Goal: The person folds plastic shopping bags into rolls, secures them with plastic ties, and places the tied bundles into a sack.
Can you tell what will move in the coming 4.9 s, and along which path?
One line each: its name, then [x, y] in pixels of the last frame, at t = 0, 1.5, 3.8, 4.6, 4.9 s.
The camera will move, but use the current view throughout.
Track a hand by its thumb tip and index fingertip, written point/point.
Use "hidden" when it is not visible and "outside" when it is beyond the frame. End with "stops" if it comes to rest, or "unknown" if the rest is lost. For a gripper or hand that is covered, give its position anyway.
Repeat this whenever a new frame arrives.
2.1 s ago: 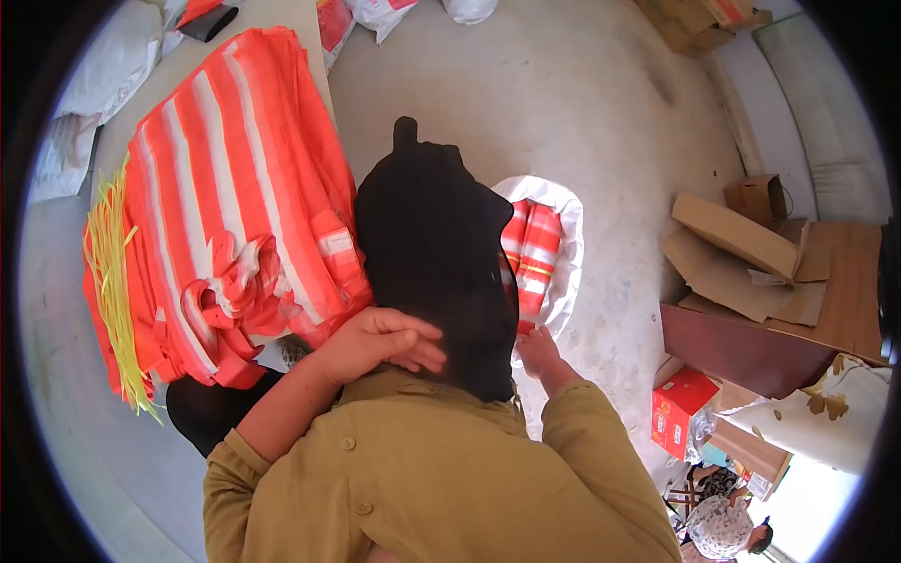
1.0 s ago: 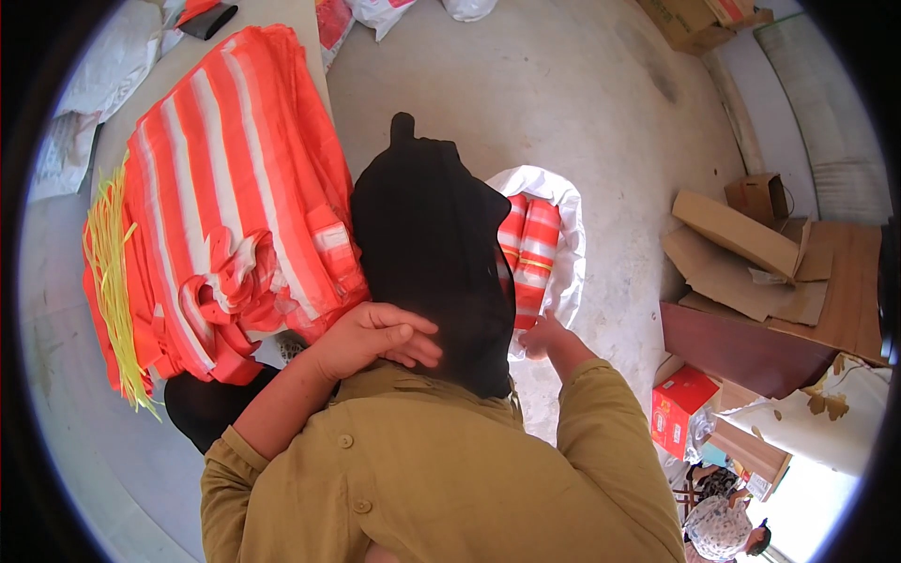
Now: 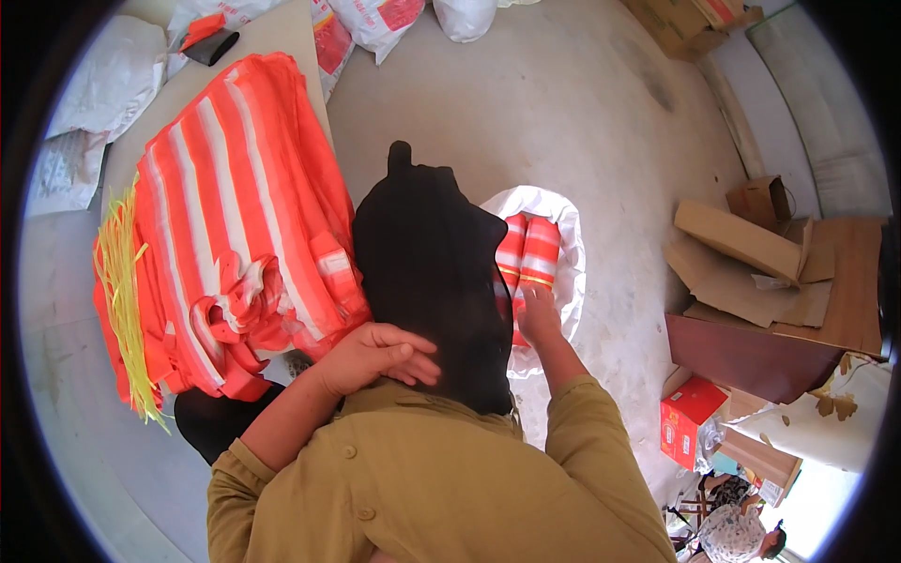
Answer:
left hand: [411, 347]/[433, 348] [228, 431]/[213, 402] unknown
right hand: [521, 311]/[523, 289] [368, 257]/[358, 232] [365, 245]/[366, 223] stops

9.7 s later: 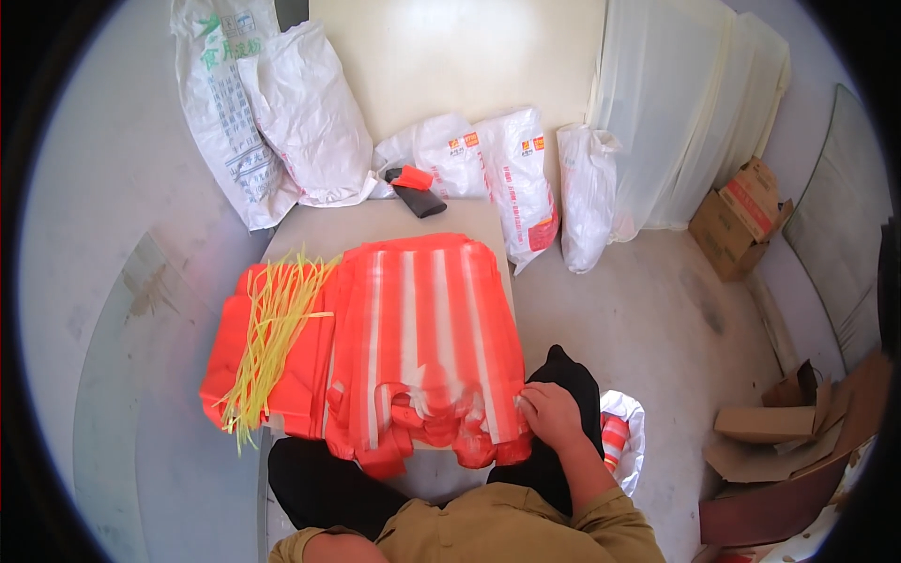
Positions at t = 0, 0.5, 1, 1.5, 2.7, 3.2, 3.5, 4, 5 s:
bunch of red-and-white striped plastic bags: [427, 332] [427, 332] [427, 332] [427, 332] [410, 331] [414, 329] [413, 331] [405, 341] [417, 334]
right hand: [522, 403]/[524, 396] [523, 403]/[525, 398] [514, 404]/[519, 402] [517, 400]/[518, 389] [435, 369]/[435, 365] [440, 364]/[437, 359] [441, 362]/[439, 357] [443, 395]/[436, 387] [442, 424]/[430, 417]

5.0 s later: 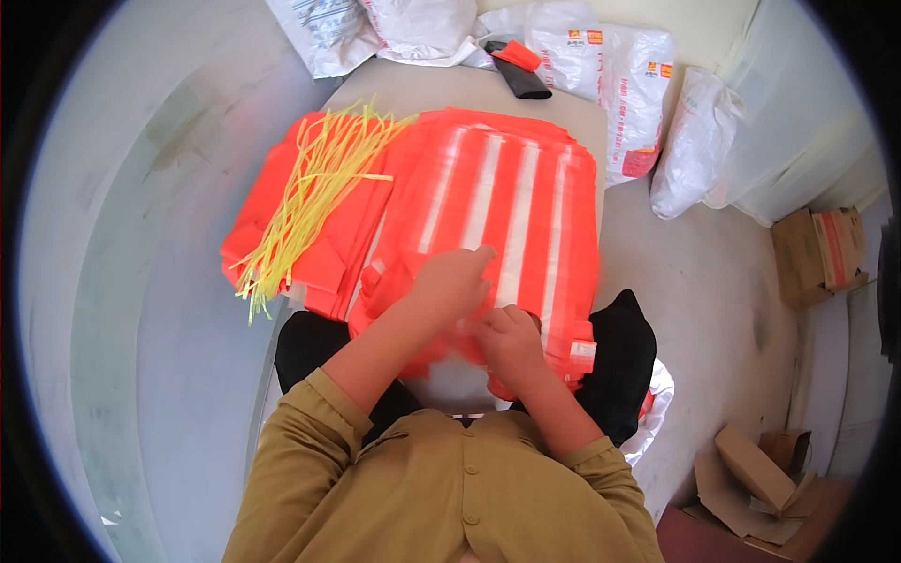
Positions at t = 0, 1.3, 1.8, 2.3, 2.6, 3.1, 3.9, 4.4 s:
left hand: [483, 282]/[486, 255] [481, 284]/[481, 284] [480, 276]/[471, 290] [478, 280]/[474, 287] [478, 298]/[486, 287] [476, 308]/[490, 292] [478, 315]/[493, 294] [476, 319]/[486, 302]
right hand: [486, 338]/[475, 327] [585, 290]/[589, 272] [578, 284]/[585, 262] [585, 311]/[566, 289] [582, 344]/[552, 338] [574, 337]/[552, 322] [535, 292]/[529, 290] [508, 280]/[505, 273]

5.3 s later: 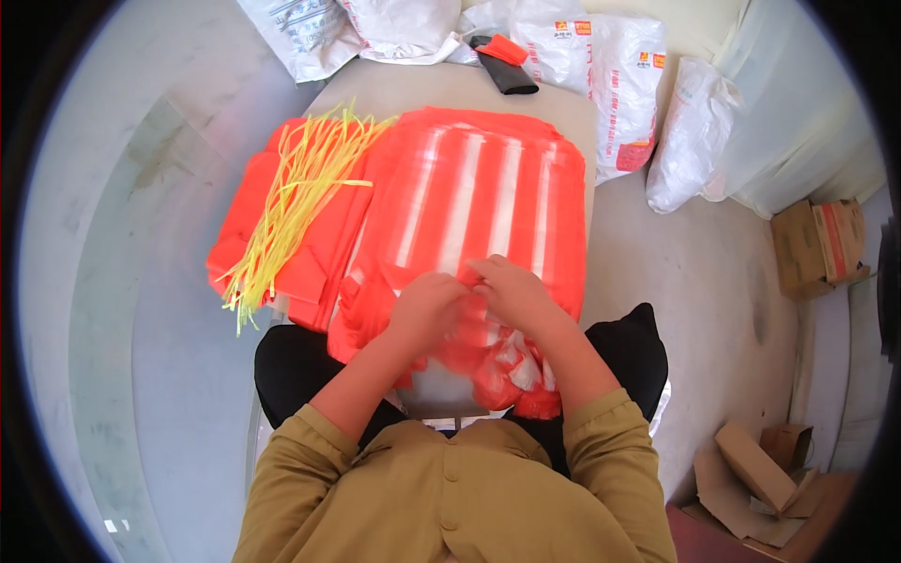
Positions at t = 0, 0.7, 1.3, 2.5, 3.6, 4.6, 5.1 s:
bunch of red-and-white striped plastic bags: [476, 231] [473, 235] [473, 239] [464, 265] [460, 269] [467, 252] [463, 248]
left hand: [460, 306]/[465, 296] [451, 300]/[460, 286] [440, 299]/[457, 278] [411, 277]/[400, 276] [401, 295]/[422, 273] [401, 261]/[397, 227] [404, 268]/[415, 236]
right hand: [479, 286]/[474, 270] [489, 317]/[476, 300] [498, 306]/[476, 284] [515, 276]/[520, 270] [523, 308]/[507, 284] [545, 255]/[546, 229] [530, 274]/[512, 243]

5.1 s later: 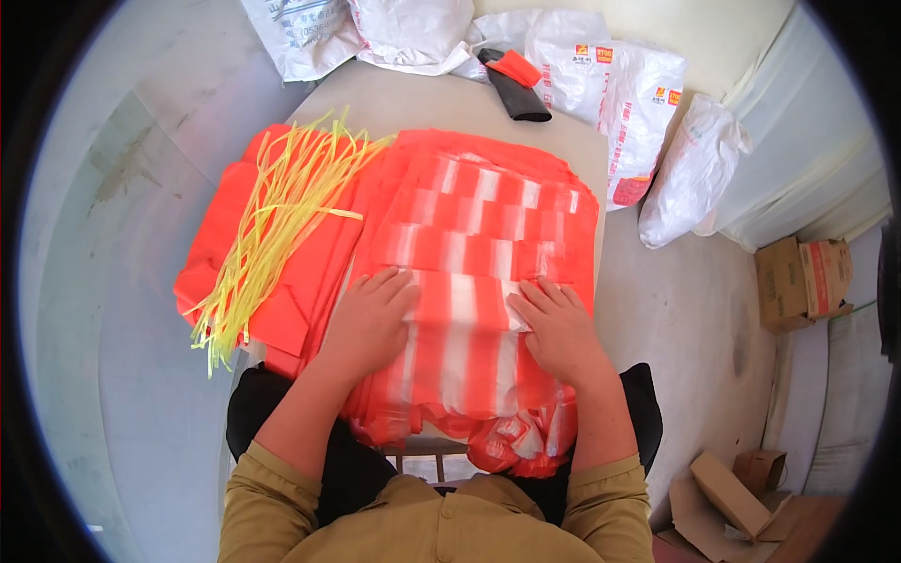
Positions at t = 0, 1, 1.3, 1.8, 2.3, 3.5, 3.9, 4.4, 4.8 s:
bunch of red-and-white striped plastic bags: [465, 301] [471, 300] [470, 306] [482, 295] [471, 312] [473, 294] [476, 290] [481, 308] [478, 311]
left hand: [397, 320]/[411, 286] [435, 340]/[446, 294] [414, 322]/[434, 295] [427, 348]/[427, 318] [426, 339]/[440, 297] [444, 367]/[467, 319] [450, 374]/[467, 327] [456, 371]/[473, 328] [466, 397]/[480, 346]
right hand: [534, 332]/[516, 298] [505, 324]/[485, 292] [530, 324]/[514, 298] [549, 289]/[563, 258] [499, 339]/[497, 323] [493, 297]/[495, 289] [502, 234]/[495, 213] [474, 308]/[459, 269] [477, 272]/[470, 237]

